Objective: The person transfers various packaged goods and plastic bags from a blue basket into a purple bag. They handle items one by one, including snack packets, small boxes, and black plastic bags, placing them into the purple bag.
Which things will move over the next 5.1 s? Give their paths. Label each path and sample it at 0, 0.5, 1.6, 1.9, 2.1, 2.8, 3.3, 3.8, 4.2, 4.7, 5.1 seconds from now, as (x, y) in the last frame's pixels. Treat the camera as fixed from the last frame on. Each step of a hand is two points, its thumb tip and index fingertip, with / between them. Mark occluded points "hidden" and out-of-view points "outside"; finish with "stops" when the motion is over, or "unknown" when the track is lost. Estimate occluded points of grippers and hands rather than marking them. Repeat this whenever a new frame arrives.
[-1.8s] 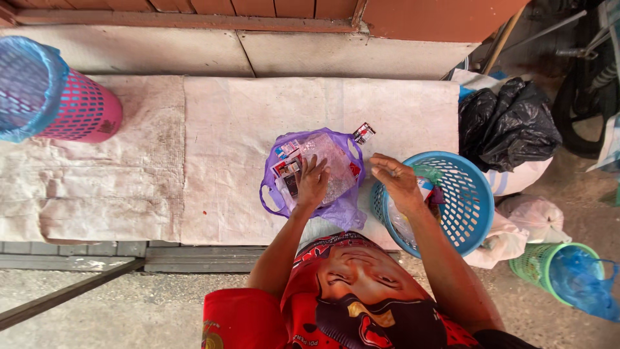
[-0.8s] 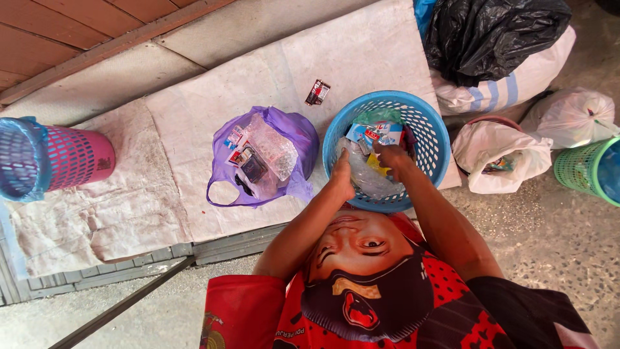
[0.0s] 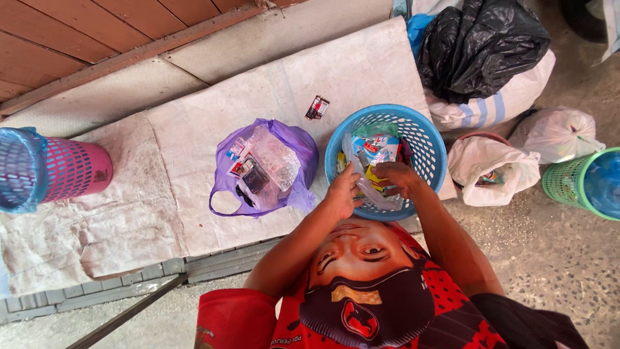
clear bubble wrap: (370, 184) (339, 177) (256, 167) (260, 158) (257, 161) (258, 161) (256, 175) stops
left hand: (350, 163)/(358, 176) (296, 174)/(330, 176) (212, 212)/(179, 212) (222, 210)/(210, 200) (222, 211)/(209, 201) (218, 215)/(208, 204) (219, 207)/(222, 194) (326, 167)/(342, 168) (347, 157)/(348, 162) (362, 156)/(356, 153) (366, 159)/(364, 156)
right hand: (373, 171)/(374, 169) (362, 172)/(364, 160) (273, 169)/(272, 160) (267, 169)/(267, 160) (264, 187)/(266, 182) (265, 204)/(256, 193) (285, 176)/(281, 173) (397, 144)/(390, 147) (392, 149)/(389, 150) (388, 151)/(386, 151) (390, 154)/(388, 153)

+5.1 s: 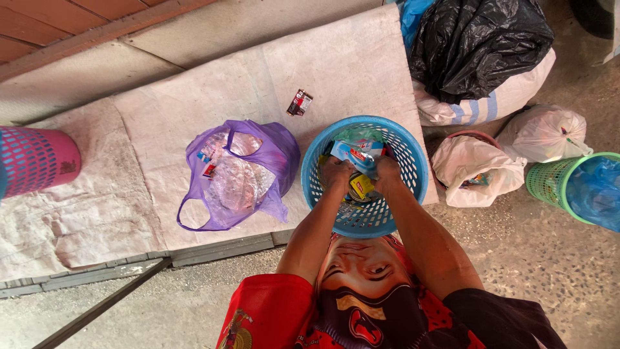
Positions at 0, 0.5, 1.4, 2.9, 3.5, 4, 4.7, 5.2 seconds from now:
blue and white plastic packet: (356, 156) (355, 169) (246, 225) (197, 188) (220, 164) (220, 170) stops
left hand: (350, 161)/(348, 157) (347, 173)/(345, 171) (228, 237)/(228, 230) (178, 233)/(144, 229) (174, 227)/(158, 216) (178, 232)/(176, 221) (310, 179)/(324, 180) (327, 162)/(337, 168)
right hand: (375, 157)/(374, 154) (373, 174)/(377, 166) (267, 233)/(271, 214) (213, 201)/(198, 184) (238, 204)/(226, 195) (254, 189)/(254, 185) (373, 162)/(369, 169) (372, 159)/(357, 169)

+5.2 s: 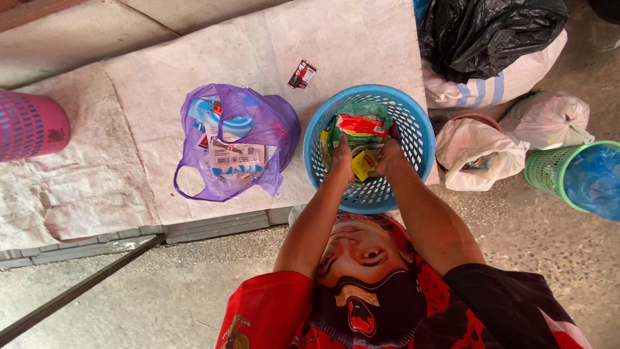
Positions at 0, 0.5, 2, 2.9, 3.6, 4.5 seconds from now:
purple plastic bag: (238, 142) (238, 142) (238, 142) (238, 142) (238, 142) (246, 154)
metal ring with yellow card label: (365, 163) (362, 167) (180, 175) (224, 144) (237, 144) (256, 139)
left hand: (340, 135)/(349, 143) (345, 136)/(351, 148) (173, 219)/(190, 194) (204, 162)/(224, 148) (225, 158)/(240, 151) (268, 156)/(262, 137)
right hand: (386, 134)/(370, 144) (381, 143)/(361, 151) (196, 191)/(192, 185) (222, 148)/(227, 151) (248, 149)/(244, 137) (279, 136)/(277, 129)

